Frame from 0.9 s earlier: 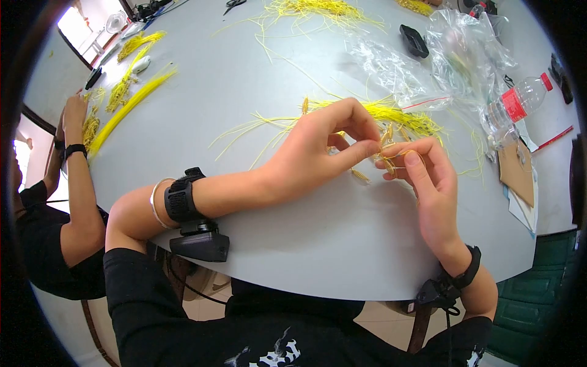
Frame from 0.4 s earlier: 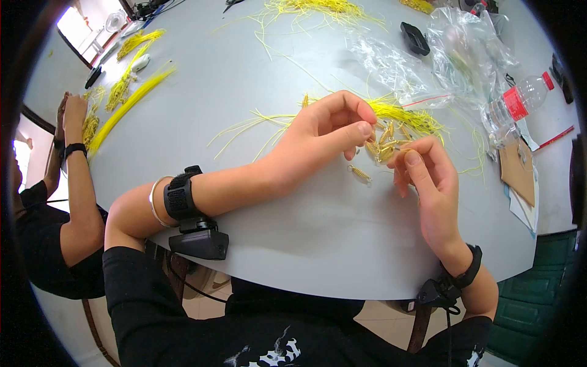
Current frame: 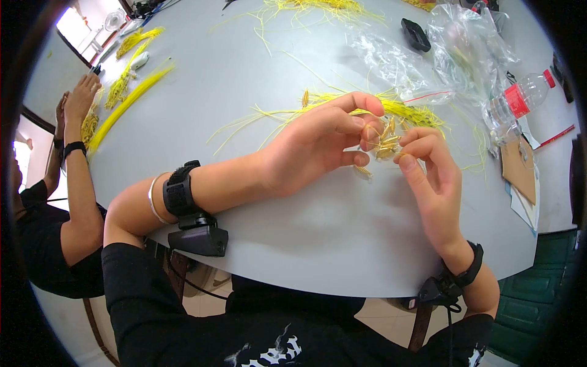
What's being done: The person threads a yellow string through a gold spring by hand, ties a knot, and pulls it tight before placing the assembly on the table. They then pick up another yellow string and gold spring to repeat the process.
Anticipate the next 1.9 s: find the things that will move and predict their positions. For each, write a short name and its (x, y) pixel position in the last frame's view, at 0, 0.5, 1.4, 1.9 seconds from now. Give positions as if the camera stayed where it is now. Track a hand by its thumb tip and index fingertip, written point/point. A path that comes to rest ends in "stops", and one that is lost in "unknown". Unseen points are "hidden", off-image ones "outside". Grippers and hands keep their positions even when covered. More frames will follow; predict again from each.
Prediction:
yellow string: (385, 150) (390, 168) (398, 164) (399, 157)
gold spring: (370, 135) (368, 154) (365, 183) (361, 179)
left hand: (363, 120)/(377, 116) (380, 129)/(384, 96) (388, 174)/(391, 139) (379, 166)/(375, 144)
right hand: (403, 160)/(405, 159) (397, 180)/(400, 177) (407, 166)/(413, 167) (421, 153)/(386, 144)

